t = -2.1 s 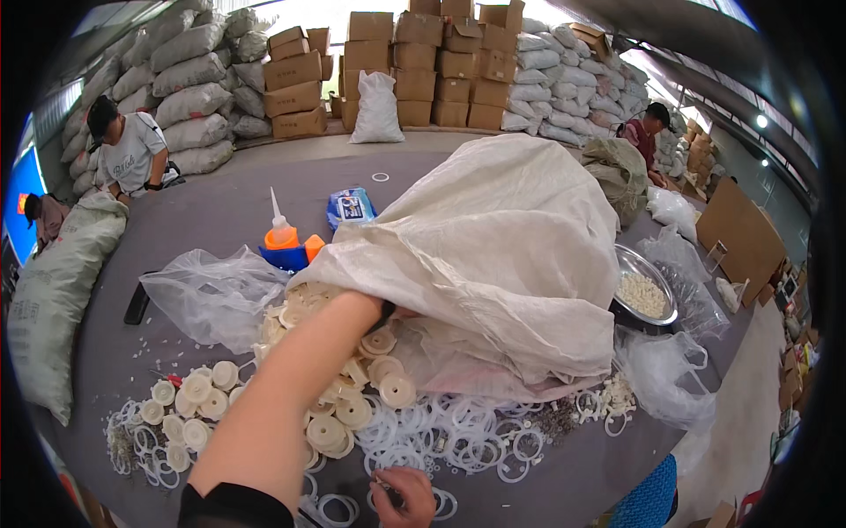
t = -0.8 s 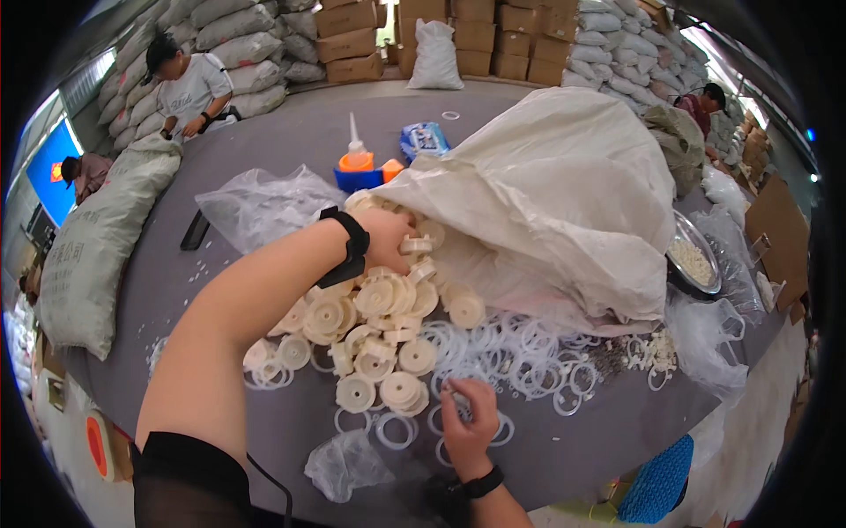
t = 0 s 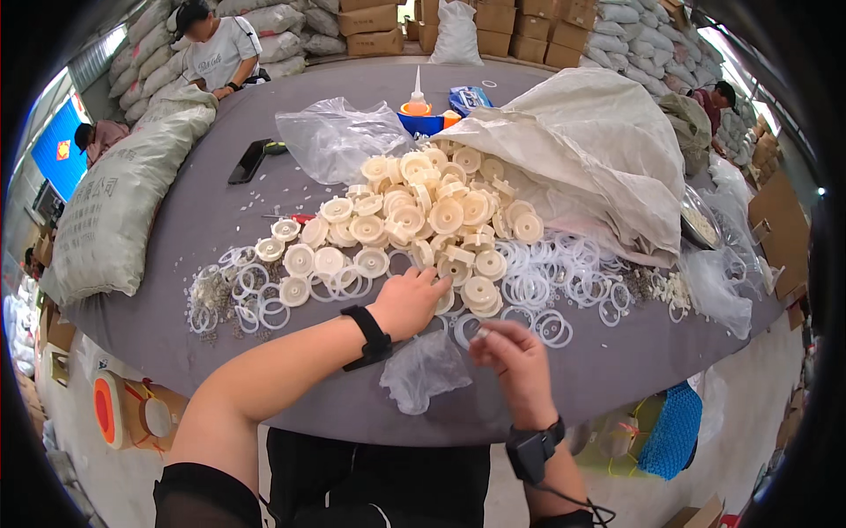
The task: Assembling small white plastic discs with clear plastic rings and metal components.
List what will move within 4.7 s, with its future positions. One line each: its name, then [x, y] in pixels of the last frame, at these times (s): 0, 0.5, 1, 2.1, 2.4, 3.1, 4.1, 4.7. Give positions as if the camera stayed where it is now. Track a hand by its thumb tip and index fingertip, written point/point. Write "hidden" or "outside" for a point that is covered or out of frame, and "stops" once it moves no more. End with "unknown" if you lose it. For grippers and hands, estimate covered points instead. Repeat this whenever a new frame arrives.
small clear plastic bag: [423, 372] [463, 360] [428, 353] hidden hidden hidden hidden hidden
white plastic disc: hidden [432, 296] [432, 296] [374, 383] [347, 393] [342, 408] [335, 411] [333, 409]
small white plastic pin: [481, 333] [476, 386] [441, 376] [377, 400] hidden hidden hidden hidden
left hand: [434, 304]/[446, 282] [433, 357]/[430, 330] [415, 350]/[416, 333] [363, 383]/[352, 380] [334, 406]/[333, 386] [329, 419]/[331, 402] [327, 421]/[327, 407] [326, 421]/[321, 407]
right hand: [490, 338]/[481, 327] [469, 389]/[465, 376] [448, 383]/[447, 367] [382, 411]/[379, 390] [357, 417]/[354, 401] [354, 420]/[364, 397] [341, 423]/[347, 405] [342, 428]/[345, 414]

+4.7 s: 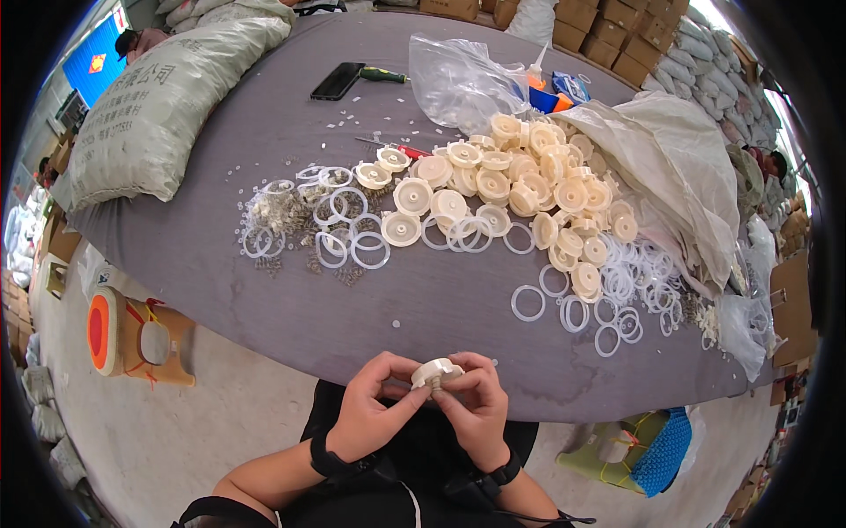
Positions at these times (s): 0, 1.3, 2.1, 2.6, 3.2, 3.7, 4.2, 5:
white plastic disc: [436, 375] [475, 364] [469, 366] [464, 366] [419, 424] [430, 429] [437, 432] [488, 254]
left hand: [424, 388]/[419, 370] [286, 269]/[286, 263] [302, 270]/[302, 261] [238, 239]/[238, 235] [409, 398]/[415, 389] [419, 419]/[430, 409] [422, 449]/[439, 420] [428, 295]/[435, 277]
right hand: [433, 396]/[442, 380] [478, 366]/[465, 358] [474, 366]/[464, 359] [470, 368]/[459, 359] [428, 418]/[426, 405] [435, 424]/[440, 410] [443, 426]/[450, 415] [596, 317]/[601, 308]

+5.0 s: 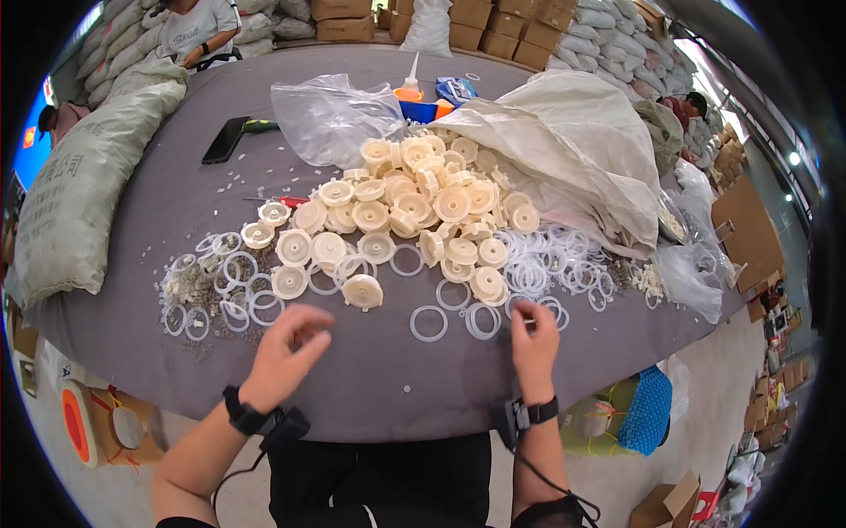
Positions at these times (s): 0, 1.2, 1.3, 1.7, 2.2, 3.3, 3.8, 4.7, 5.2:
white plastic disc: [488, 282] [488, 282] [488, 282] [488, 282] [488, 282] hidden [471, 299] [385, 376] [379, 397]
small white plastic pin: hidden hidden hidden hidden [217, 319] [480, 349] [467, 345] hidden hidden
left hand: [322, 341]/[326, 323] [195, 300]/[195, 295] [213, 320]/[211, 313] [219, 323]/[213, 317] [219, 332]/[213, 318] [474, 296]/[503, 284] [457, 317]/[479, 289] [377, 395]/[384, 359] [369, 415]/[380, 377]
right hand: [511, 317]/[514, 307] [354, 362]/[351, 354] [354, 359]/[352, 353] [355, 360]/[352, 352] [353, 358]/[349, 351] [486, 355]/[485, 343] [470, 353]/[468, 337] [392, 396]/[390, 381] [380, 403]/[389, 387]

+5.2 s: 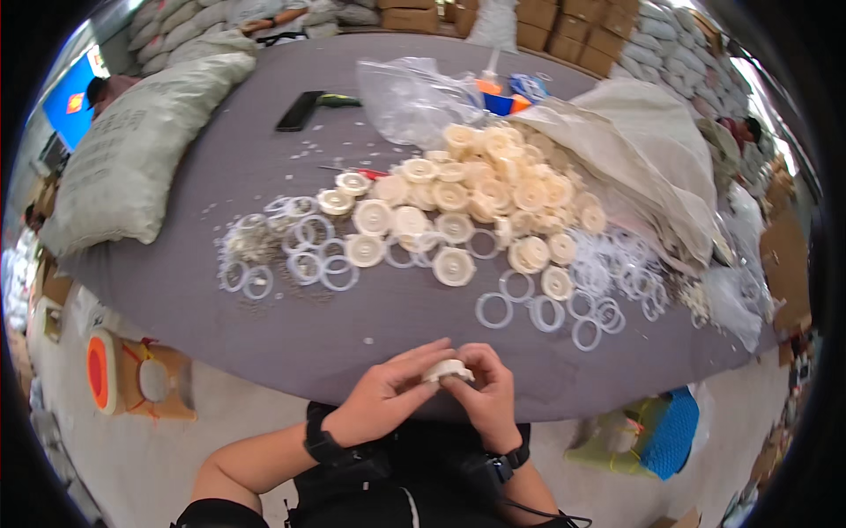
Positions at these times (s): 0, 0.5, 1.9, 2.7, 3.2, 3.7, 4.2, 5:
white plastic disc: [447, 372] [449, 362] [409, 427] [397, 271] stops
left hand: [435, 389]/[451, 353] [282, 299]/[280, 294] [392, 444]/[409, 408] [366, 269]/[371, 256] [285, 272]/[287, 261] [235, 234]/[235, 231] [245, 244]/[239, 242] [322, 315]/[322, 299]
right hand: [444, 380]/[455, 365] [455, 366]/[446, 350] [416, 422]/[421, 410] [476, 357]/[487, 333] [522, 303]/[531, 293] [519, 300]/[521, 295] [516, 299]/[517, 293] [382, 351]/[373, 343]

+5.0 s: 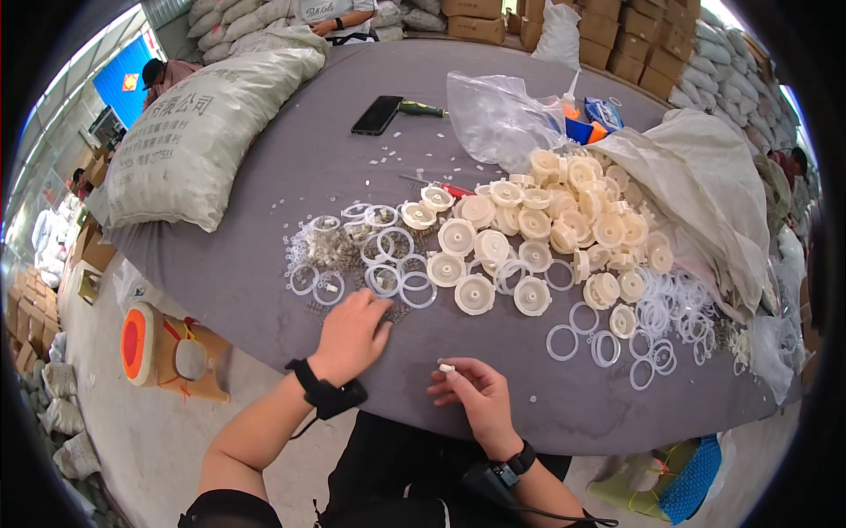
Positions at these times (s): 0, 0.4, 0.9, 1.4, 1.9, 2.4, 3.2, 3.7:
small white plastic pin: [447, 368] [428, 366] [437, 356] [442, 352] [434, 371] [437, 359] [433, 366] [433, 375]
clump of small metal springs: hidden [382, 337] [424, 349] [428, 348] [435, 344] [434, 345] [385, 262] hidden
left hand: [390, 329]/[393, 313] [393, 342]/[392, 327] [413, 355]/[423, 340] [416, 345]/[424, 340] [420, 333]/[426, 331] [425, 343]/[427, 338] [373, 256]/[395, 257] [434, 275]/[438, 274]
right hand: [449, 371]/[439, 362] [433, 370]/[426, 364] [440, 362]/[434, 358] [445, 361]/[440, 349] [441, 377]/[437, 360] [443, 369]/[445, 354] [439, 371]/[423, 368] [439, 381]/[422, 375]

